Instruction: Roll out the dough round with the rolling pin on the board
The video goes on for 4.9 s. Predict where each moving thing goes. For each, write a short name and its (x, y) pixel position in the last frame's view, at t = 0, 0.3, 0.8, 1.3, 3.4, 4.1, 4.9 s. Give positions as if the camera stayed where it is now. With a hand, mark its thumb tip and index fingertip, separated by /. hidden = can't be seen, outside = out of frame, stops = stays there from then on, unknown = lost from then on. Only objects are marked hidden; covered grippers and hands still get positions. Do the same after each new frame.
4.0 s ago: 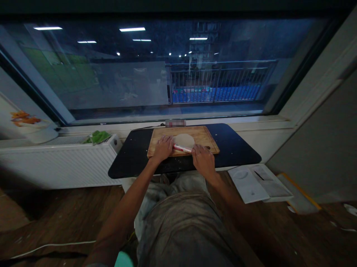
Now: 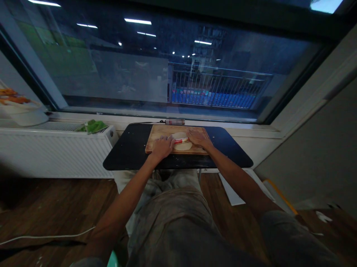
wooden rolling pin with red and white label: (180, 140) (182, 142) (180, 142) (178, 139) (177, 137) (180, 144) (180, 148)
right hand: (186, 132)/(185, 130) (190, 139)/(189, 135) (187, 134)/(186, 131) unknown

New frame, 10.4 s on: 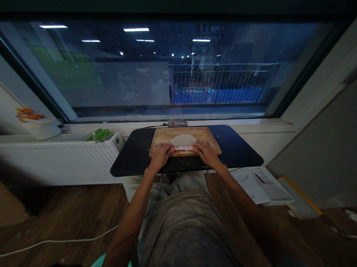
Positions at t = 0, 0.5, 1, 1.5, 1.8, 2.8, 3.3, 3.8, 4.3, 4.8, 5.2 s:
left hand: (172, 149)/(174, 147) (172, 148)/(172, 146) (174, 150)/(173, 147) (174, 148)/(174, 146) (174, 147)/(174, 148) (174, 150)/(174, 150) (173, 148)/(172, 148) (173, 151)/(172, 149) (174, 142)/(172, 136) (174, 139)/(174, 137) (173, 140)/(174, 139)
right hand: (194, 149)/(191, 146) (194, 146)/(191, 146) (194, 145)/(191, 145) (194, 146)/(190, 141) (193, 146)/(192, 144) (193, 150)/(192, 148) (193, 148)/(192, 146) (193, 148)/(191, 145) (192, 137)/(192, 137) (191, 133)/(190, 132) (192, 138)/(193, 133)

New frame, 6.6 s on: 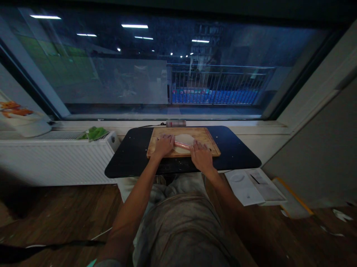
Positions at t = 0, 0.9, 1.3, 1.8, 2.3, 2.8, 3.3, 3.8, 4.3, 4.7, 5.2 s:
wooden rolling pin with red and white label: (182, 145) (183, 144) (183, 145) (180, 141) (180, 144) (180, 146) (180, 140) (181, 137) (181, 135) (181, 137) (183, 138)
left hand: (173, 138)/(173, 139) (174, 142)/(173, 141) (172, 147)/(174, 140) (170, 140)/(172, 137) (168, 142)/(171, 138) (167, 145)/(172, 140) (168, 136)/(170, 137) (170, 134)/(170, 133) (168, 133)/(168, 131) (169, 137)/(170, 135) (167, 135)/(168, 133)
right hand: (190, 146)/(192, 140) (193, 139)/(192, 137) (191, 149)/(191, 142) (188, 139)/(187, 136) (191, 143)/(188, 138) (193, 147)/(190, 142) (192, 137)/(191, 133) (190, 127)/(190, 125) (188, 124)/(188, 121) (188, 128)/(187, 126) (194, 140)/(192, 137)

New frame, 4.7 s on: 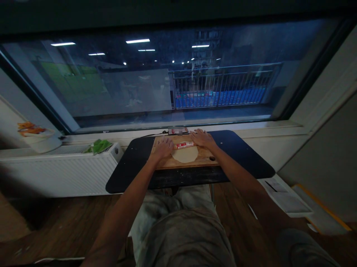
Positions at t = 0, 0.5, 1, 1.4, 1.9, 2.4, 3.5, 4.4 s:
wooden rolling pin with red and white label: (184, 145) (186, 146) (192, 132) (191, 133) (195, 130) (194, 130) (186, 146) (192, 156)
flat round of dough: (185, 153) (185, 153) (185, 153) (185, 152) (184, 128) (180, 147) (188, 150) (188, 150)
left hand: (171, 145)/(172, 143) (169, 143)/(170, 142) (180, 150)/(173, 149) (179, 148)/(175, 146) (180, 131)/(180, 132) (179, 155)/(174, 151) (175, 148)/(176, 148) (177, 161)/(178, 153)
right hand: (190, 135)/(189, 132) (197, 147)/(195, 144) (204, 139)/(202, 136) (204, 141)/(201, 136) (206, 139)/(204, 136) (205, 139)/(204, 136) (193, 141)/(191, 140) (206, 154)/(203, 147)

